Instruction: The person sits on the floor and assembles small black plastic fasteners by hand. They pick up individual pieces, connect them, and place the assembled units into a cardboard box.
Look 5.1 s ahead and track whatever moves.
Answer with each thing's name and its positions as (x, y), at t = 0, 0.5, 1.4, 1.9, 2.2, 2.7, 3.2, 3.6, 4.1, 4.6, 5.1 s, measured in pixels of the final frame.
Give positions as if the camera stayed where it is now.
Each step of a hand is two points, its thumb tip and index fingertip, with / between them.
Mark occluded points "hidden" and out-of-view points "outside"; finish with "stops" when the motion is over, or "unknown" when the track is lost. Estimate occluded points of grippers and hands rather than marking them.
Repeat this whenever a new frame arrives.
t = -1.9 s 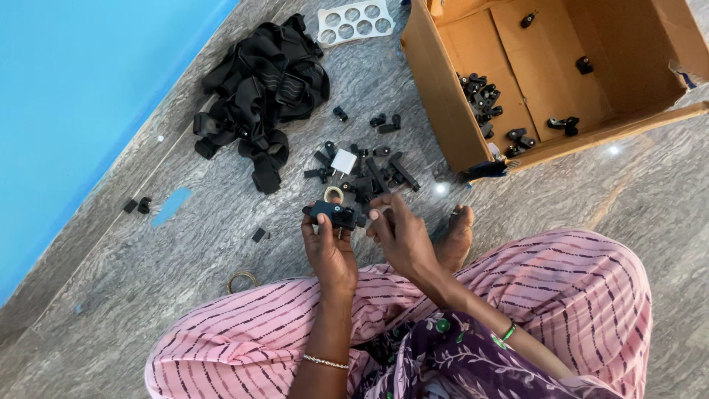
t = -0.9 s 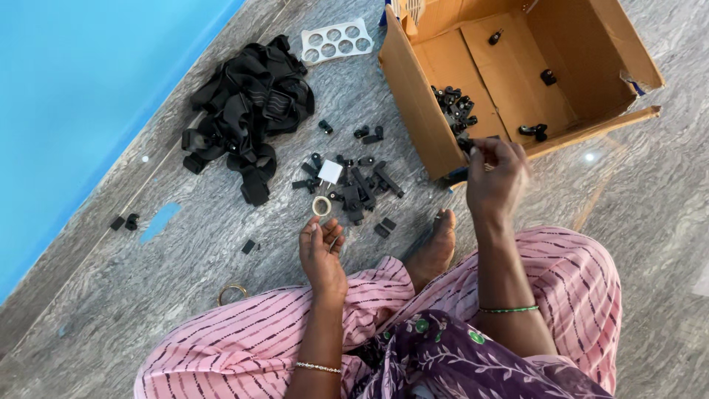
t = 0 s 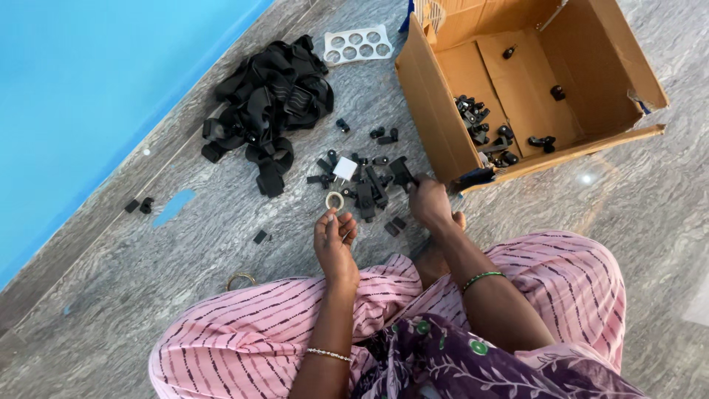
black plastic clamp mount: (402, 173) (380, 217) (364, 215) (362, 220) stops
left hand: (331, 217)/(335, 210) (365, 217)/(360, 199) (340, 217)/(340, 207) (340, 220)/(336, 208) (340, 222)/(336, 210) stops
right hand: (409, 185)/(414, 184) (404, 210)/(398, 218) (385, 217)/(389, 210) (383, 222)/(386, 216) (384, 224)/(386, 213) (384, 221)/(385, 213) (386, 221)/(385, 210) (388, 222)/(387, 209) (383, 224)/(383, 208) (384, 218)/(386, 214) (386, 217)/(387, 213)

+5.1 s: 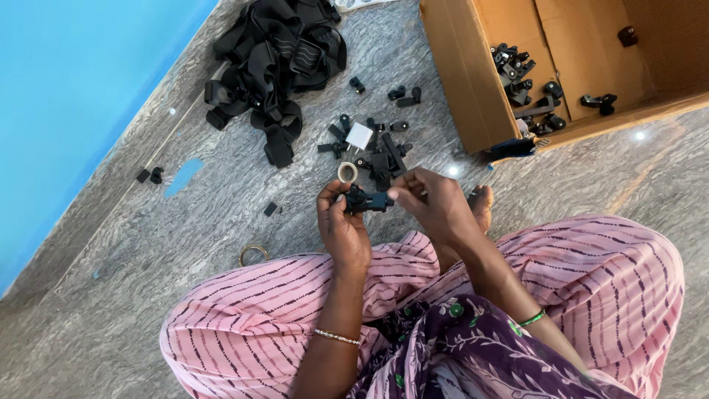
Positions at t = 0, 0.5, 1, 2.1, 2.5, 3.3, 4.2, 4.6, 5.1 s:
right hand: (394, 195)/(397, 187) (389, 205)/(393, 191) (383, 203)/(390, 200) (384, 209)/(385, 193) (382, 203)/(386, 196) (383, 207)/(384, 196) (386, 197)/(390, 196) (384, 199)/(390, 192) (382, 206)/(387, 192)

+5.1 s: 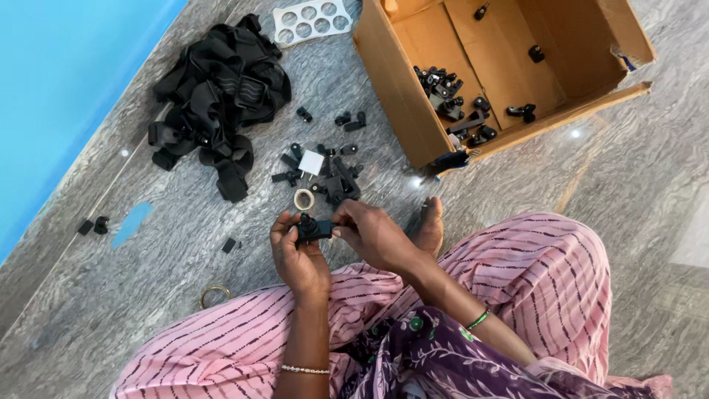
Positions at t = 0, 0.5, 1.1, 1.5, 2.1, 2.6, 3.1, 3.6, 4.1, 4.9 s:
black plastic clamp mount: (314, 229) (316, 224) (476, 102) (475, 122) stops
black plastic clamp mount: (335, 190) (335, 190) (335, 190) (335, 190) (336, 193) (310, 225) (317, 216) (315, 214) (317, 210) (319, 174)
left hand: (292, 232)/(285, 215) (300, 229)/(294, 208) (291, 222)/(290, 212) (293, 222)/(293, 212) (293, 223)/(295, 212) (305, 217)/(302, 206) (297, 214)/(295, 202) (297, 214)/(294, 203) (297, 209)/(294, 200) (307, 178)/(303, 168)
right hand: (336, 233)/(340, 220) (340, 225)/(346, 219) (496, 122)/(503, 126) (428, 143)/(435, 144) (338, 210)/(338, 194) (322, 237)/(318, 221) (339, 207)/(344, 211) (339, 208)/(345, 206) (345, 205)/(342, 194) (339, 175)/(338, 160)

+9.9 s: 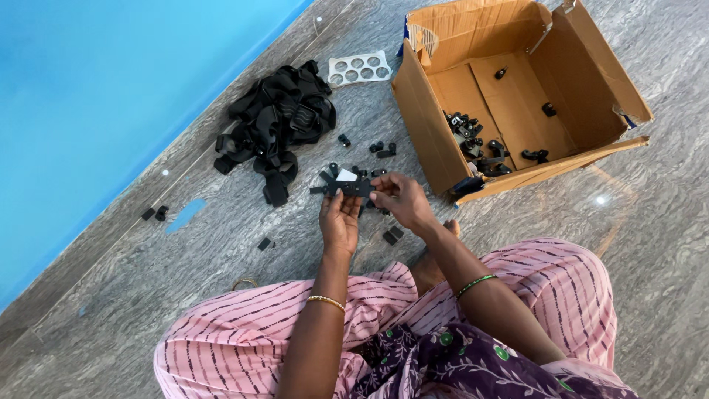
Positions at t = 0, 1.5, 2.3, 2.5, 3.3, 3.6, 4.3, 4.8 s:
black plastic clamp mount: (350, 188) (351, 188) (386, 145) (474, 115) hidden hidden hidden hidden
black plastic clamp mount: hidden hidden (372, 190) (372, 190) (371, 193) (366, 189) (353, 187) (352, 191)
left hand: (340, 192)/(339, 187) (339, 192)/(338, 187) (326, 191)/(337, 184) (320, 191)/(331, 186) (328, 194)/(336, 190) (341, 191)/(363, 196) (344, 191)/(340, 184) (341, 190)/(337, 186)
right hand: (376, 192)/(377, 188) (371, 186)/(376, 186) (405, 156)/(409, 153) (472, 132)/(479, 131) (380, 202)/(389, 196) (381, 188)/(378, 178) (379, 188)/(373, 201) (377, 186)/(378, 197)

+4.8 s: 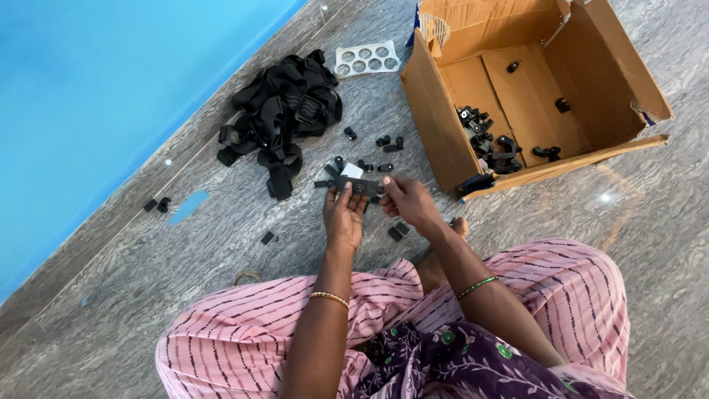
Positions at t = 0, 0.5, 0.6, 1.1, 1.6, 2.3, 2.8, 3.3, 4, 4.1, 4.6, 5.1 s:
left hand: (347, 185)/(343, 181) (343, 185)/(338, 181) (343, 184)/(338, 180) (341, 184)/(336, 179) (339, 184)/(334, 181) (338, 184)/(333, 181) (338, 183)/(332, 180) (335, 182)/(331, 180) stops
right hand: (384, 182)/(384, 193) (377, 192)/(381, 183) (381, 186)/(383, 184) (377, 187)/(379, 188) (378, 189)/(380, 181) (380, 191)/(382, 182) (382, 182)/(384, 181) (377, 191)/(379, 186) (377, 183)/(376, 181) (377, 190)/(376, 179) (384, 191)/(378, 177) (372, 189)/(375, 184)

